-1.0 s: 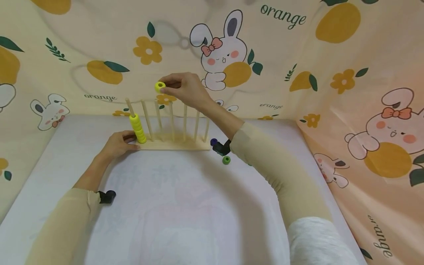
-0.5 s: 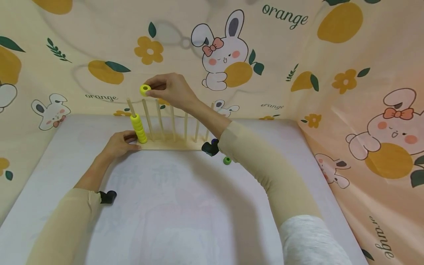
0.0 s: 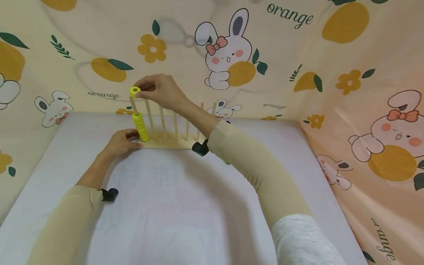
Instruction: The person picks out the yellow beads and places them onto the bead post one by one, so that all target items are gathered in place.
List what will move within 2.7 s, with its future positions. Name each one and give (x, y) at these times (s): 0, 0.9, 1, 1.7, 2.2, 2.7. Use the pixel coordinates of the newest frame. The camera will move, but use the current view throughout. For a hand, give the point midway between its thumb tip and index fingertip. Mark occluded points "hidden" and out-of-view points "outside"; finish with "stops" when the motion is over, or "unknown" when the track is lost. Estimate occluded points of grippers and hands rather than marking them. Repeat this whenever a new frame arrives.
yellow bead: (135, 92) (131, 97) (131, 98) (136, 112) stops
right hand: (139, 92) (136, 97) (136, 98) (140, 89) (164, 84) (196, 91)

